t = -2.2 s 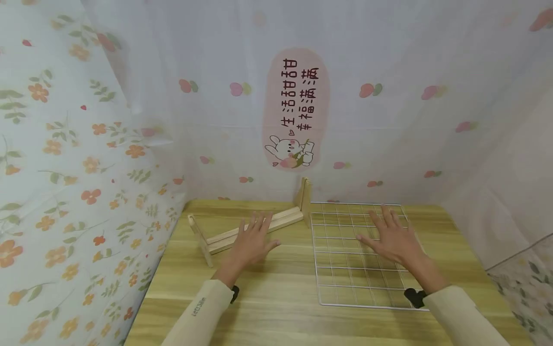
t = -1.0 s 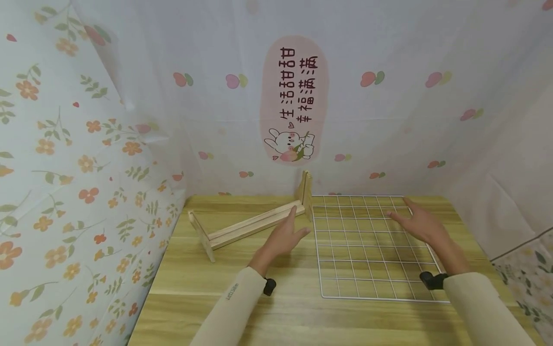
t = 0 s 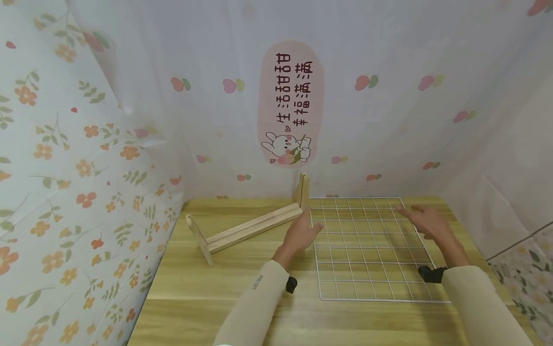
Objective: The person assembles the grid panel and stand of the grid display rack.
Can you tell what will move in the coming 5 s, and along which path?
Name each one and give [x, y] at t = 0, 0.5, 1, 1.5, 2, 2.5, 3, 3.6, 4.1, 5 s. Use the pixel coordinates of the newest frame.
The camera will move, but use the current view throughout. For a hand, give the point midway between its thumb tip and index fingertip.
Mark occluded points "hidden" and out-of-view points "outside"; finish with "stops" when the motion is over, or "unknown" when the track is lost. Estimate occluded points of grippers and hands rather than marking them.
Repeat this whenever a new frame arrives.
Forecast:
left hand: [318, 215] [321, 218] [326, 221] [330, 228] [332, 230] [330, 229] [329, 228] [331, 229] [332, 229] [337, 229]
right hand: [411, 208] [409, 213] [408, 218] [404, 224] [401, 230] [396, 233] [392, 232] [394, 230] stops

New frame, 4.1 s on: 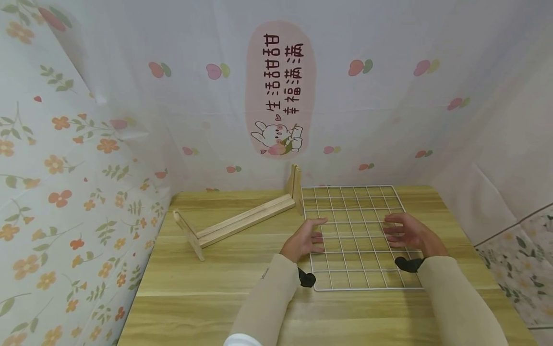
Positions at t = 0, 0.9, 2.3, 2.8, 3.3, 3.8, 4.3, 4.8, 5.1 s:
white wire grid panel: [360, 235] [362, 231] [365, 219] [367, 213] [368, 207] [368, 201] [371, 196] [370, 193] [370, 190]
left hand: [325, 221] [330, 221] [333, 212] [333, 208] [334, 204] [334, 201] [335, 198] stops
right hand: [388, 219] [388, 216] [393, 207] [397, 203] [399, 200] [401, 196] [404, 193] [404, 188] [403, 185]

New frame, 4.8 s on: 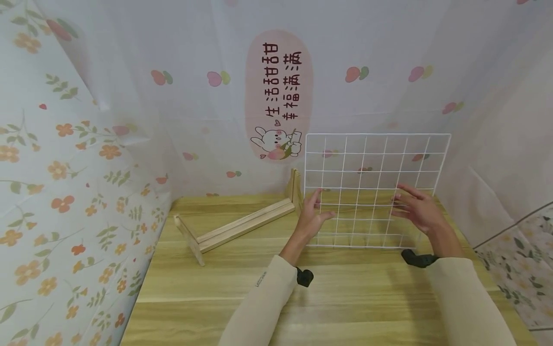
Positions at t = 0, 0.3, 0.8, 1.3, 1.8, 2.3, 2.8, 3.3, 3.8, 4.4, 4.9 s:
white wire grid panel: [368, 196] [368, 193] [368, 191] [368, 188] [367, 185] [365, 182] [367, 179] stops
left hand: [332, 200] [331, 199] [330, 197] [329, 195] [328, 193] [323, 192] [319, 191] [303, 189] [285, 185] [259, 185] [241, 184]
right hand: [401, 191] [401, 188] [402, 183] [402, 180] [401, 177] [399, 175] [400, 172] stops

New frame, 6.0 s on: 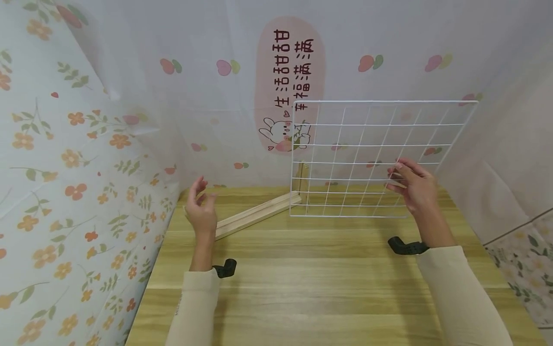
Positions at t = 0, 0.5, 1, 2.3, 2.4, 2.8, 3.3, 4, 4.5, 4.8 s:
white wire grid panel: [365, 169] [365, 169] [364, 169] [370, 165] [370, 165] [371, 163] [374, 160] [373, 157] [371, 154] [369, 152]
wooden rack stand: [254, 215] [254, 215] [254, 215] [254, 215] [253, 214] [255, 215] [259, 214] [268, 214] [275, 212] [278, 213]
left hand: [210, 186] [196, 185] [191, 192] [190, 207] [190, 208] [192, 206] [197, 205] [209, 201] [216, 197] [220, 195]
right hand: [401, 163] [402, 162] [400, 162] [406, 160] [406, 159] [406, 157] [409, 154] [409, 151] [407, 148] [405, 146]

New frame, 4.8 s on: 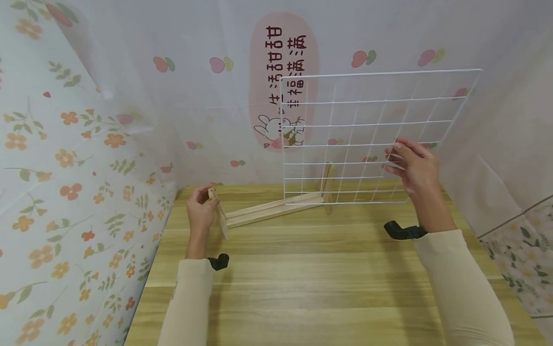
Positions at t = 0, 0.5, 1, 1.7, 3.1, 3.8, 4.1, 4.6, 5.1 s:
white wire grid panel: [363, 148] [360, 146] [359, 142] [343, 137] [330, 138] [328, 153] [329, 148] [326, 141] [322, 135]
wooden rack stand: [274, 210] [280, 208] [286, 206] [292, 205] [296, 201] stops
left hand: [217, 193] [223, 189] [231, 184] [238, 180] [244, 175] [244, 173] [243, 160] [247, 139] [250, 132]
right hand: [398, 141] [396, 138] [397, 135] [383, 130] [369, 129] [367, 133] [369, 129] [367, 124] [364, 120]

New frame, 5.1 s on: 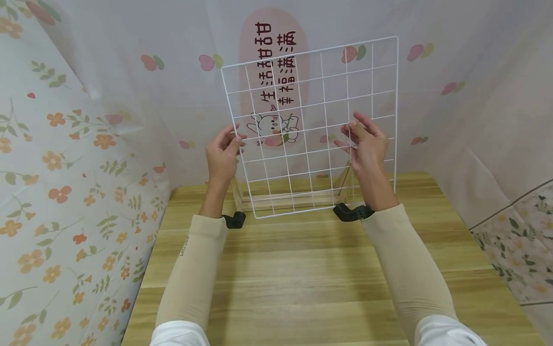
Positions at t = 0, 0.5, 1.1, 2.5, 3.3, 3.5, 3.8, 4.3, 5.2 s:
white wire grid panel: [314, 132] [309, 129] [306, 133] [294, 135] [292, 136] [292, 136] [292, 135] [290, 124] [290, 112]
left hand: [241, 130] [238, 129] [234, 131] [225, 127] [222, 125] [220, 126] [218, 125] [214, 117] [206, 106]
right hand: [356, 116] [352, 114] [347, 120] [392, 105] [371, 108] [371, 110] [371, 107] [376, 96] [384, 82]

